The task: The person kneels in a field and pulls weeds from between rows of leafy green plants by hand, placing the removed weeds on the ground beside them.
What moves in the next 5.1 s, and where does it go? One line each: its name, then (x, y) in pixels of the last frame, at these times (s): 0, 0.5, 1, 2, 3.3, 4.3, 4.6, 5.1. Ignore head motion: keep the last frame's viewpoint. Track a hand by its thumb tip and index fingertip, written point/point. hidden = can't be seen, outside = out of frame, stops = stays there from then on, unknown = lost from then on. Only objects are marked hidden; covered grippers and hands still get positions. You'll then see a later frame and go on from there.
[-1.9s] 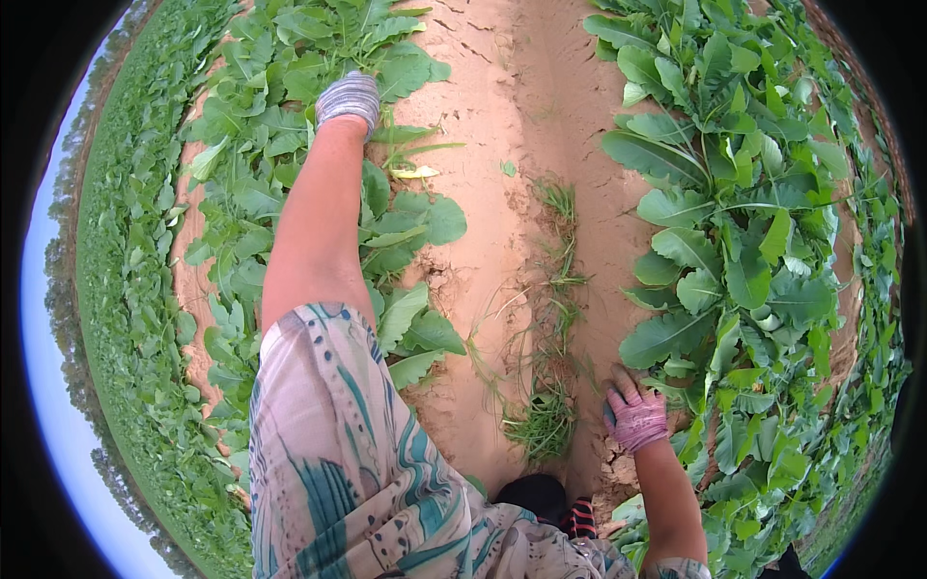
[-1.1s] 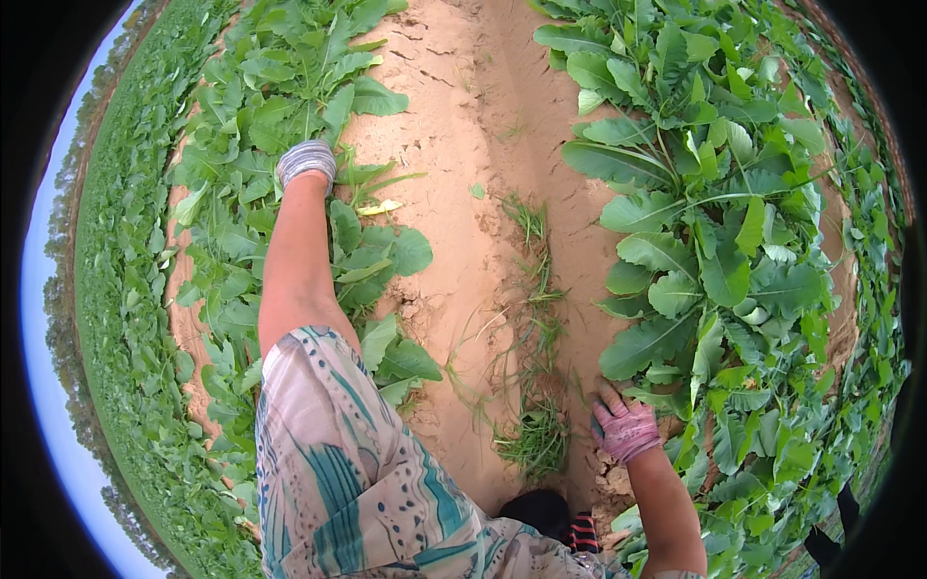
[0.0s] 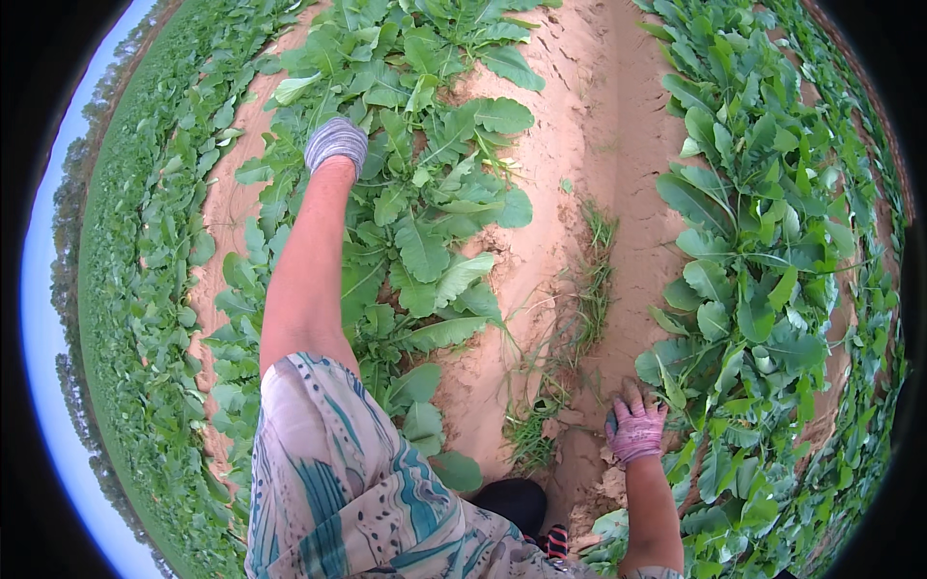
small grassy weed: hidden hidden hidden hidden hidden (700, 302) (650, 317) (605, 284)
left hand: (363, 130)/(350, 131) (359, 198)/(347, 193) (329, 169)/(321, 168) (523, 261)/(531, 212) (513, 247)/(501, 202) (511, 252)/(502, 210) (513, 255)/(504, 212) unknown
right hand: (608, 427)/(616, 402) (610, 425)/(617, 398) (595, 423)/(603, 397) (596, 410)/(605, 389) (681, 369)/(686, 353) (709, 300)/(709, 304) (666, 333)/(675, 303) (711, 240)/(724, 251)

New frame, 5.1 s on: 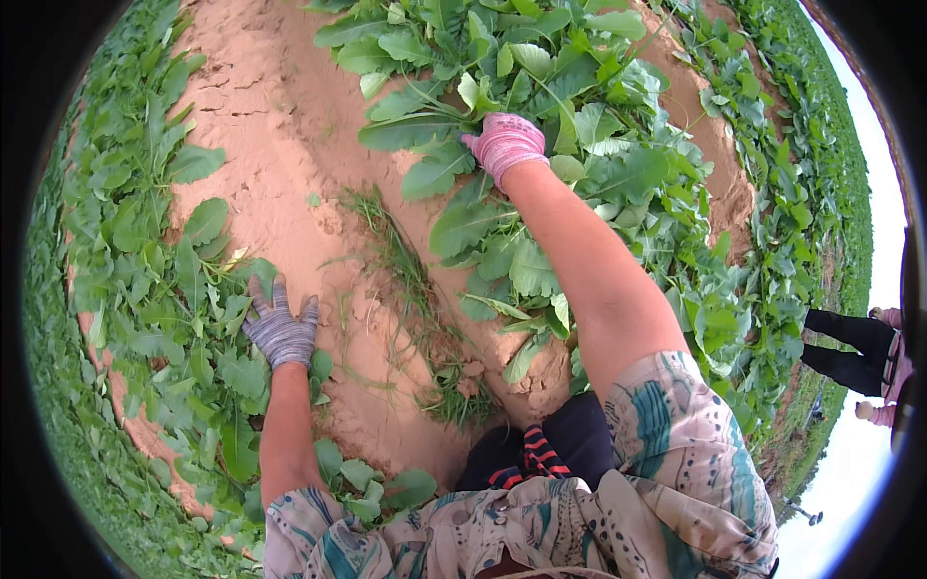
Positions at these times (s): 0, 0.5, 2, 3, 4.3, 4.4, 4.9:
long-stemmed weed with a green leaf: hidden hidden (574, 84) (595, 242) hidden hidden hidden
right hand: (463, 139)/(490, 133) (474, 141)/(488, 137) (560, 119)/(570, 123) (616, 243)/(629, 243) (465, 367)/(461, 313) (565, 276)/(570, 258) (532, 251)/(539, 224)

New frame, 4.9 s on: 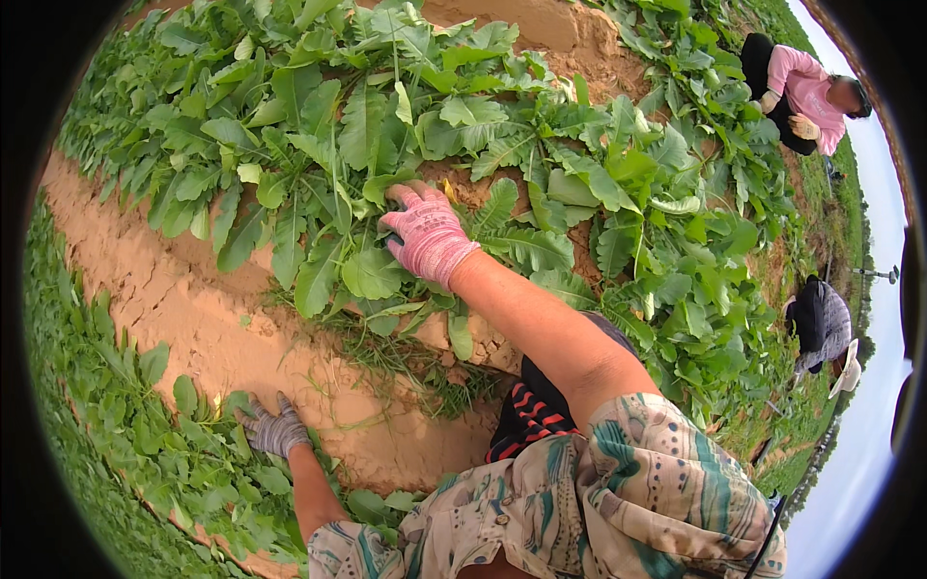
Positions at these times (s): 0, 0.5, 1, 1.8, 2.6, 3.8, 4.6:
right hand: (393, 244)/(385, 217) (474, 181)/(486, 182) (482, 166)/(479, 161) (388, 174)/(390, 159) (472, 124)/(475, 119) (416, 129)/(440, 100) (464, 157)/(469, 139)

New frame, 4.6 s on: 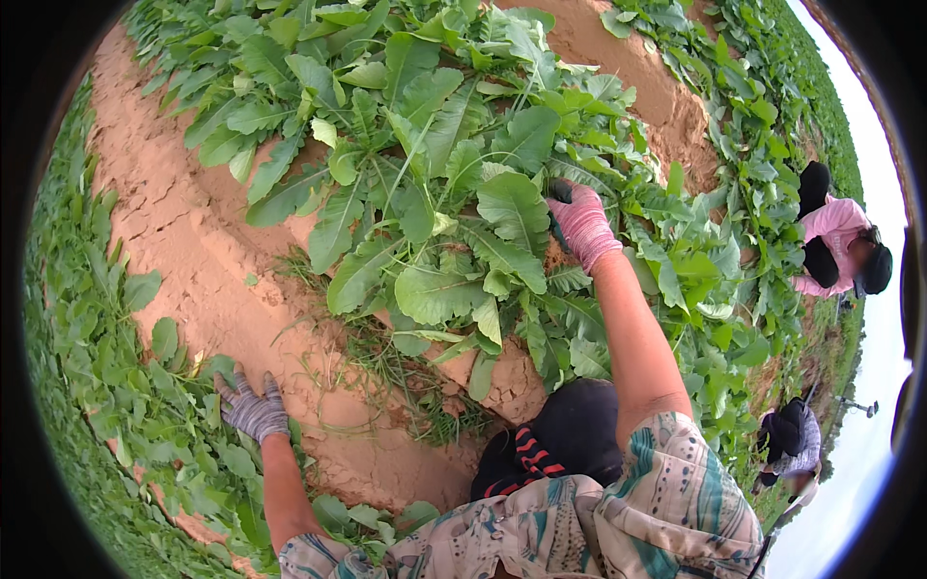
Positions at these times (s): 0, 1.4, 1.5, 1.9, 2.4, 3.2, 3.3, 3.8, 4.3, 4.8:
right hand: (541, 199)/(549, 182) (365, 359)/(327, 315) (430, 135)/(417, 129) (357, 92)/(369, 61) (311, 177)/(312, 152) (329, 95)/(347, 93) (332, 94)/(349, 91) (307, 271)/(270, 240) (297, 108)/(301, 100) (293, 120)/(310, 94)

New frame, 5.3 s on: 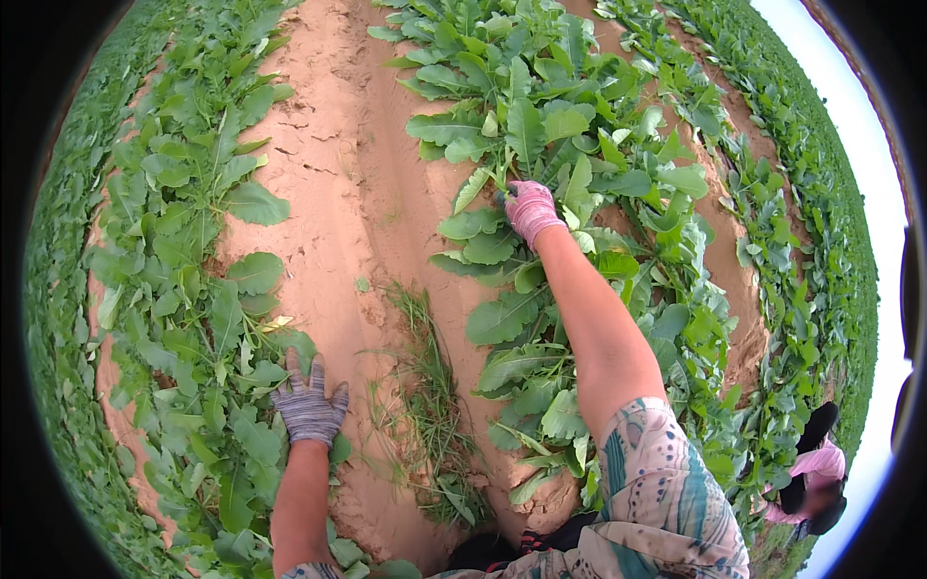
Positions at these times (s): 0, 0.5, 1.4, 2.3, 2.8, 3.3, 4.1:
left hand: (342, 390)/(315, 359) (353, 382)/(327, 350) (353, 398)/(327, 366) (317, 244)/(312, 212) (314, 253)/(309, 229) (311, 236)/(305, 217) (233, 230)/(236, 214)
right hand: (502, 195)/(508, 186) (483, 265)/(484, 219) (499, 212)/(508, 186) (494, 234)/(509, 203) (491, 242)/(509, 208) (494, 237)/(506, 202) (457, 236)/(445, 200)

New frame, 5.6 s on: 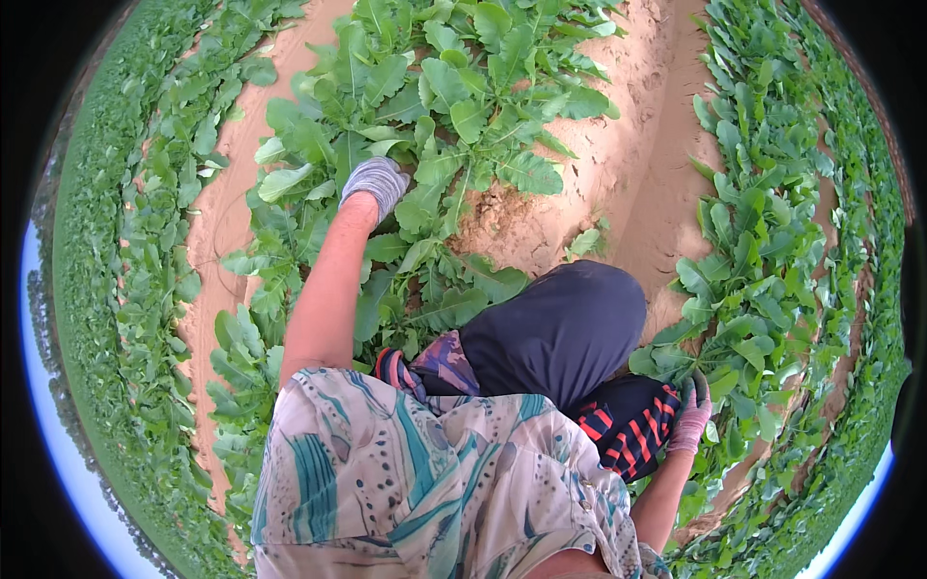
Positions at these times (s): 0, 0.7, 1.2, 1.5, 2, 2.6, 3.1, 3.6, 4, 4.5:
small pale green weed sprig: hidden hidden hidden hidden (455, 125) (518, 180) (522, 171) (524, 200) (617, 196) (626, 191)
left hand: (414, 173)/(399, 171) (439, 177)/(435, 171) (442, 136)/(433, 117) (434, 139)/(430, 139) (454, 151)/(450, 133) (452, 129)/(455, 116) (522, 185)/(523, 171) (530, 201)/(523, 188) (514, 110)/(500, 101) (497, 177)/(486, 166)
right hand: (689, 381)/(695, 368) (677, 378)/(680, 366) (675, 382)/(679, 367) (675, 383)/(678, 367) (680, 336)/(690, 317) (652, 392)/(672, 363) (625, 326)/(640, 296) (627, 314)/(631, 299) (631, 311)/(631, 299) (627, 310)/(622, 300)

